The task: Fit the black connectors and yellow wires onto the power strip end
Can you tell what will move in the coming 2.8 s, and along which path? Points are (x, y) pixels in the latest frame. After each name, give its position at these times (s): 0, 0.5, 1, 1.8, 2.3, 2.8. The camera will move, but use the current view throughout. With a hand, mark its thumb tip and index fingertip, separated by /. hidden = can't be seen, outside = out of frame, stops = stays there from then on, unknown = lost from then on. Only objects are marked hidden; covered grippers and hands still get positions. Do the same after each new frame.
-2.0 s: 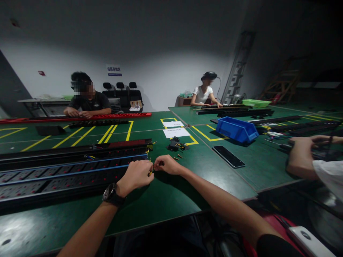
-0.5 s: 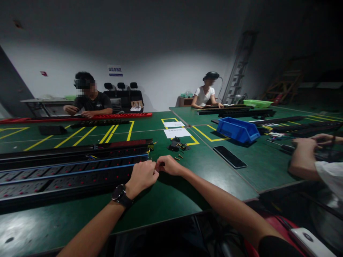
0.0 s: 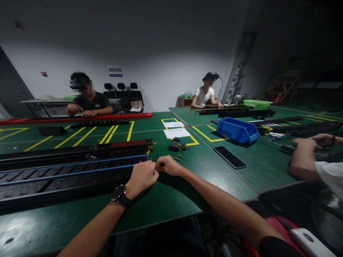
short yellow wire: (177, 158) (177, 158) (177, 158) (175, 157) (162, 157) (151, 164)
left hand: (154, 170)/(152, 171) (153, 170)/(152, 171) (153, 169)/(152, 171) (146, 157)/(144, 164) stops
right hand: (159, 169)/(157, 171) (158, 170)/(156, 171) (157, 171)/(156, 170) (175, 159)/(173, 159) (162, 158)/(161, 157) (150, 168)/(150, 167)

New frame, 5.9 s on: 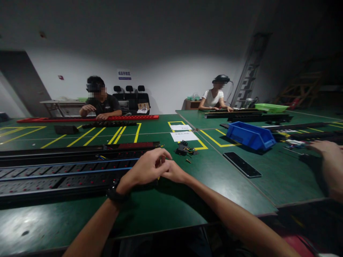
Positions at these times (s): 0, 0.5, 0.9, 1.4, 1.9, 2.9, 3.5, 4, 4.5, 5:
left hand: (167, 169)/(170, 165) (154, 170)/(156, 168) (156, 171)/(155, 173) (157, 171)/(155, 173) (156, 171)/(155, 175) (161, 176)/(157, 177) stops
right hand: (157, 173)/(157, 169) (156, 173)/(160, 169) (156, 173)/(159, 169) (161, 170)/(161, 169) (162, 176)/(162, 174) (187, 146)/(185, 147) (193, 151)/(192, 150) (200, 146)/(198, 146) (193, 150)/(192, 151) unknown

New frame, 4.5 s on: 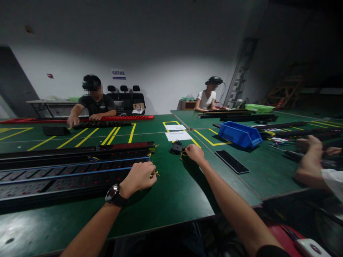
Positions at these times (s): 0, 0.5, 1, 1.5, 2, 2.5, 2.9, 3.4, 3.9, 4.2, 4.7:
black connector block: (178, 143) (178, 143) (179, 143) (165, 171) (159, 175) (156, 172) (156, 172) (157, 179) stops
short yellow wire: (157, 173) (157, 173) (157, 173) (155, 174) hidden hidden hidden hidden (149, 175) stops
left hand: (153, 175)/(151, 176) (153, 174)/(151, 176) (153, 175)/(151, 176) (154, 176)/(151, 176) (154, 171)/(151, 175) (159, 175)/(152, 175) (157, 175)/(152, 175) (160, 170)/(150, 173) (152, 158)/(146, 166) (151, 156)/(145, 165) (150, 155)/(144, 165)

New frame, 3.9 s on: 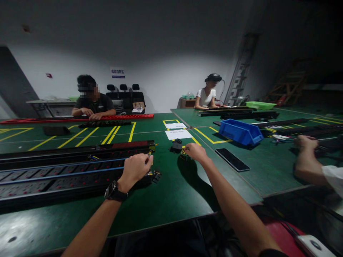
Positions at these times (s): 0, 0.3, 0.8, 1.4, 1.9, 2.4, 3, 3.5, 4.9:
short yellow wire: (183, 158) (183, 154) (179, 152) (155, 159) (150, 152) hidden hidden hidden hidden
left hand: (152, 157)/(146, 165) (151, 155)/(145, 164) (150, 154)/(144, 164) (154, 162)/(157, 160) (149, 155)/(151, 155) (150, 157)/(149, 159) (149, 158)/(149, 160) (150, 160)/(152, 160) (151, 161)/(155, 161)
right hand: (188, 151)/(185, 151) (186, 153)/(183, 152) (181, 152)/(180, 153) (158, 161)/(158, 160) (163, 152)/(161, 148) (163, 153)/(161, 151) (164, 152)/(162, 151) (181, 142)/(181, 140) (178, 148)/(176, 146)

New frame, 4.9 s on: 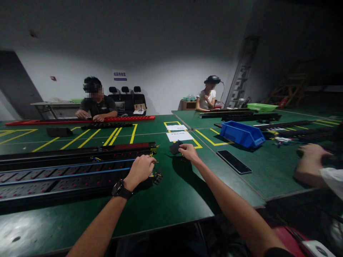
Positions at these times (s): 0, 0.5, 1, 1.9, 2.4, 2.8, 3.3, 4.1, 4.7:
black connector block: (175, 148) (160, 160) (158, 164) (157, 165) stops
right hand: (179, 149)/(177, 147) (165, 163)/(161, 161) (163, 170)/(154, 162) (164, 170)/(154, 160) (164, 170)/(154, 160) (171, 156)/(167, 153) (182, 154)/(183, 154) (182, 153)/(182, 153) (183, 161)/(182, 161)

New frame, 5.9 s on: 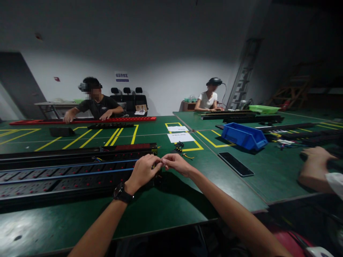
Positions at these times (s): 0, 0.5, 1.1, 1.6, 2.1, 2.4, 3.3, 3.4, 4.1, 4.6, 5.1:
small black connector: (176, 153) (176, 153) (176, 153) (176, 153) (176, 153) (176, 153) (176, 153) (176, 153) (176, 153) (176, 152) (167, 155)
left hand: (161, 164)/(161, 165) (161, 163)/(161, 163) (160, 162)/(160, 163) (150, 155)/(149, 155) (149, 153)/(149, 153) (149, 154)/(149, 153) (148, 154)/(149, 154) (148, 154)/(149, 155) (150, 154)/(153, 152) stops
right hand: (162, 162)/(161, 164) (163, 161)/(163, 166) (162, 161)/(164, 166) (163, 157)/(161, 158) (161, 153)/(158, 152) (158, 154)/(152, 153) (159, 156)/(153, 154) (159, 156)/(153, 154) (159, 156)/(152, 153) (180, 148)/(178, 148) (170, 152)/(168, 152)

